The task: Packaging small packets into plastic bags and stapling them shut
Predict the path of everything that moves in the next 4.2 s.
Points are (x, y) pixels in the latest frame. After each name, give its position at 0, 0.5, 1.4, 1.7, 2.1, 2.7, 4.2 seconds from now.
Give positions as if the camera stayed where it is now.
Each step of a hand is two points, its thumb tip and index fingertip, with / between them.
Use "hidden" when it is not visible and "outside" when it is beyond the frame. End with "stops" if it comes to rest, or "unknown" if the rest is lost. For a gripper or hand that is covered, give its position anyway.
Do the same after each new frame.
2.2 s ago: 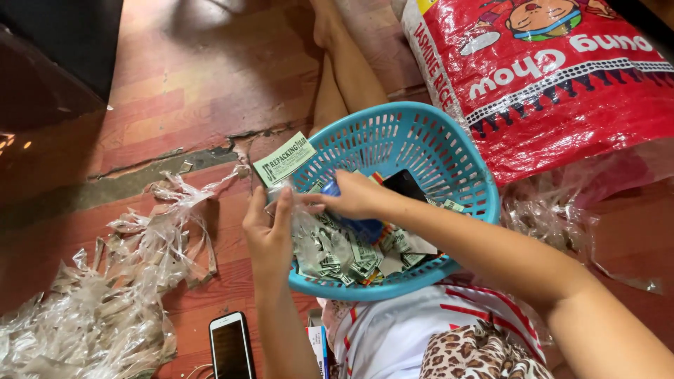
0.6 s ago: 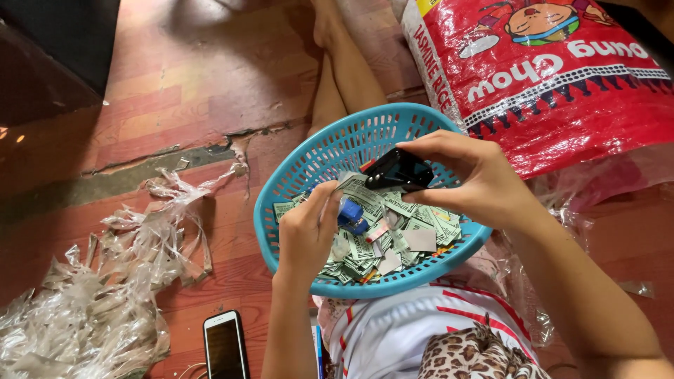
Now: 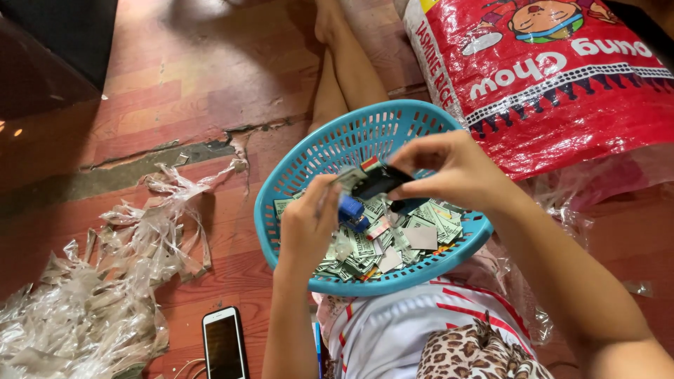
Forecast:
black stapler: (383, 183) (355, 169) stops
green repacking label card: (348, 177) (280, 155) (304, 129) stops
bunch of clear plastic packets: hidden hidden hidden hidden (630, 200) (438, 202) (401, 178)
left hand: (335, 188)/(345, 188) (295, 183)/(261, 166) (410, 202)/(415, 199) (429, 187)/(423, 166) (407, 169)/(407, 187) (438, 211)/(442, 214) (401, 167)/(415, 155)
right hand: (392, 196)/(386, 169) (351, 150)/(360, 154) (567, 187)/(596, 186) (545, 174)/(563, 176) (607, 206)/(597, 217) (418, 172)/(423, 181) (502, 234)/(500, 217)

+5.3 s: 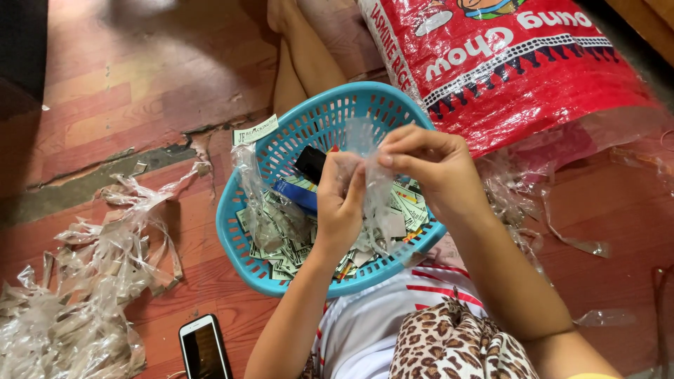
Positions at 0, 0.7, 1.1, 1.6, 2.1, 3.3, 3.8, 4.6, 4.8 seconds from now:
green repacking label card: (255, 131) (255, 131) (255, 131) (255, 131) (255, 131) (244, 126) (253, 157) (271, 133) (269, 141)
bunch of clear plastic packets: (374, 189) (350, 199) (364, 217) (375, 207) (349, 194) (176, 230) (242, 176) (280, 205) (277, 212)
left hand: (361, 166)/(364, 172) (318, 157)/(348, 150) (347, 169)/(361, 174) (350, 171)/(357, 201) (326, 159)/(337, 156) (127, 204)/(143, 191) (222, 123)/(245, 125) (280, 166)/(292, 151) (257, 183)/(272, 167)
right hand: (378, 163)/(386, 150) (445, 209)/(446, 198) (351, 182)/(354, 168) (372, 165)/(373, 157) (328, 145)/(330, 131) (243, 128)/(243, 108) (260, 166)/(259, 146) (274, 137)/(279, 88) (271, 144)/(290, 89)

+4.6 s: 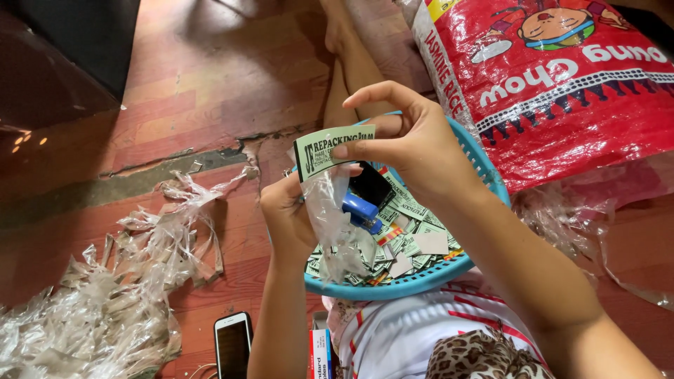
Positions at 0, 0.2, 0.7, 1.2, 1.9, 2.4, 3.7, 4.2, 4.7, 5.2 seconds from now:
blue stapler: (361, 211) (361, 211) (361, 211) (344, 156) (397, 138) (399, 137) (454, 188) stops
green repacking label card: (334, 149) (331, 156) (286, 162) (260, 182) (356, 176) (364, 186) (264, 179) (283, 143) stops
bunch of clear plastic packets: (330, 216) (328, 222) (318, 218) (294, 219) (366, 212) (382, 216) (316, 220) (317, 193) stops
bunch of clear plastic packets: hidden hidden hidden hidden hidden hidden hidden hidden (638, 194) (440, 160)
left hand: (334, 180)/(346, 167) (311, 193)/(325, 180) (296, 177)/(304, 184) (272, 190)/(275, 194) (354, 185)/(362, 201) (380, 188)/(378, 218) (275, 185)/(263, 167) (247, 198)/(215, 185) (425, 222)/(431, 214) (446, 155)/(458, 182)
right hand: (337, 153)/(346, 109) (333, 159)/(356, 111) (313, 124)/(314, 115) (334, 165)/(356, 156) (414, 91)/(365, 127) (402, 89)/(383, 133) (568, 196)/(567, 182) (570, 193)/(560, 179) (622, 204)/(603, 239) (462, 220)/(446, 227)

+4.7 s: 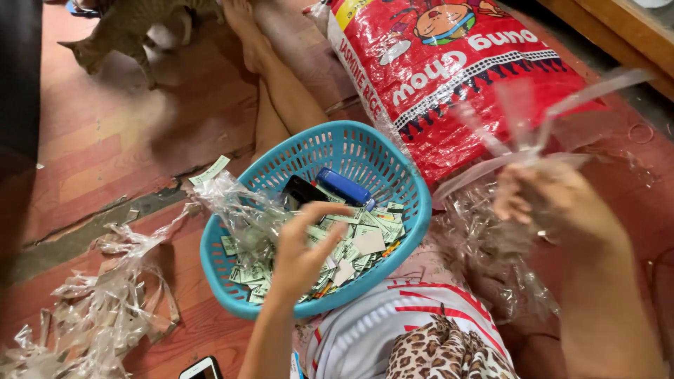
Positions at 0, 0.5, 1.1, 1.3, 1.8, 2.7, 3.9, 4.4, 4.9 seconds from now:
bunch of clear plastic packets: (523, 158) (353, 161) (341, 177) (337, 171) (337, 178) (349, 198) (360, 199) (353, 210) (302, 199)
left hand: (345, 224)/(352, 213) (355, 155)/(371, 178) (336, 166)/(328, 146) (325, 165)/(331, 151) (345, 182)/(334, 151) (344, 171)/(354, 161) (357, 173)/(357, 170) (341, 179)/(357, 184) (290, 171)/(291, 163)
right hand: (513, 170)/(506, 203) (386, 212)/(375, 222) (408, 167)/(414, 171) (363, 168)/(348, 152) (327, 145)/(337, 148) (473, 214)/(468, 196) (352, 163)/(358, 147) (329, 185)/(332, 168) (273, 168)/(274, 148)

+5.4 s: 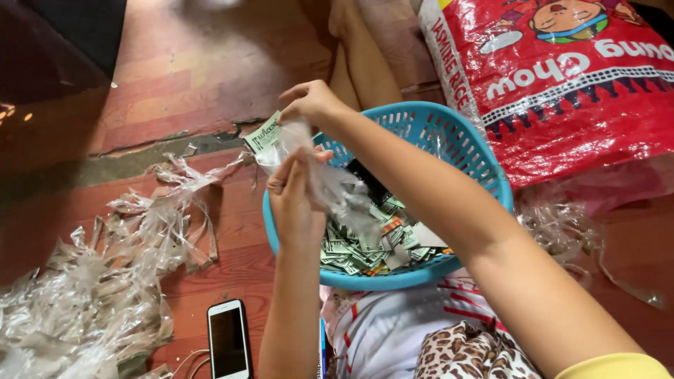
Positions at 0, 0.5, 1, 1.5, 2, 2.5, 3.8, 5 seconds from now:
blue stapler: (423, 172) (423, 172) (423, 172) (423, 172) (423, 172) (423, 172) (461, 134) (403, 172)
green repacking label card: (265, 134) (377, 181) (343, 141) (339, 136) (330, 133) (311, 147) (396, 160) hidden
bunch of clear plastic packets: (332, 186) (331, 186) (357, 202) (345, 207) (358, 182) (349, 191) (413, 208) hidden
bunch of clear plastic packets: (326, 184) (235, 173) (358, 208) (345, 212) (357, 186) (348, 194) (411, 211) hidden
left hand: (304, 157)/(308, 148) (206, 140)/(212, 130) (341, 145)/(327, 181) (322, 142)/(333, 127) (347, 141)/(345, 136) (333, 150)/(333, 167) (403, 174)/(378, 216) (94, 187)/outside
right hand: (278, 123)/(278, 101) (412, 156)/(401, 136) (363, 123)/(398, 116) (357, 123)/(374, 66) (347, 119)/(372, 88) (380, 142)/(405, 128) (495, 91)/(441, 112) (425, 166)/(442, 156)

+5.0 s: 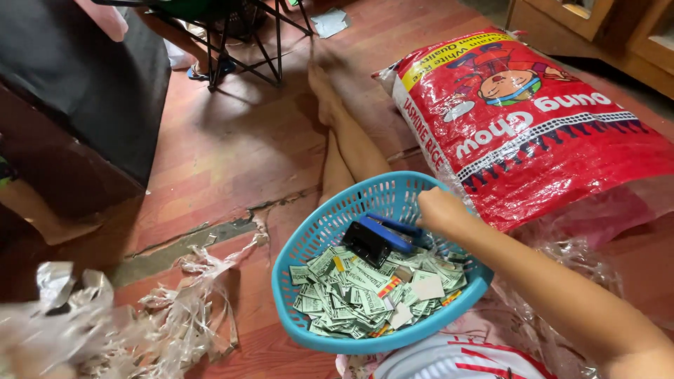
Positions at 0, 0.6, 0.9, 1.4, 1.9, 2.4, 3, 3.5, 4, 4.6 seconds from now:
small clear plastic packet: hidden (439, 198) (396, 201) (343, 243) (370, 212) (372, 215) (353, 217) (306, 224) (329, 230) (316, 212)
bunch of clear plastic packets: hidden hidden hidden hidden (605, 253) (618, 247) (413, 216) (468, 250) (466, 223) (440, 255)
left hand: (115, 291)/outside (441, 239)/(452, 199) (395, 226)/(407, 228) (374, 230)/(382, 230) (373, 225)/(388, 242) (394, 243)/(400, 244) (374, 233)/(391, 235) (358, 238)/(357, 224) (380, 235)/(392, 231) (337, 222)/(357, 212)
right hand: (415, 223)/(429, 212) (438, 216)/(435, 207) outside (514, 207)/(515, 207) (577, 237)/(584, 227) (614, 243)/(614, 241) (411, 205)/(407, 196) (461, 248)/(461, 236) (459, 207)/(460, 202) (414, 253)/(410, 243)

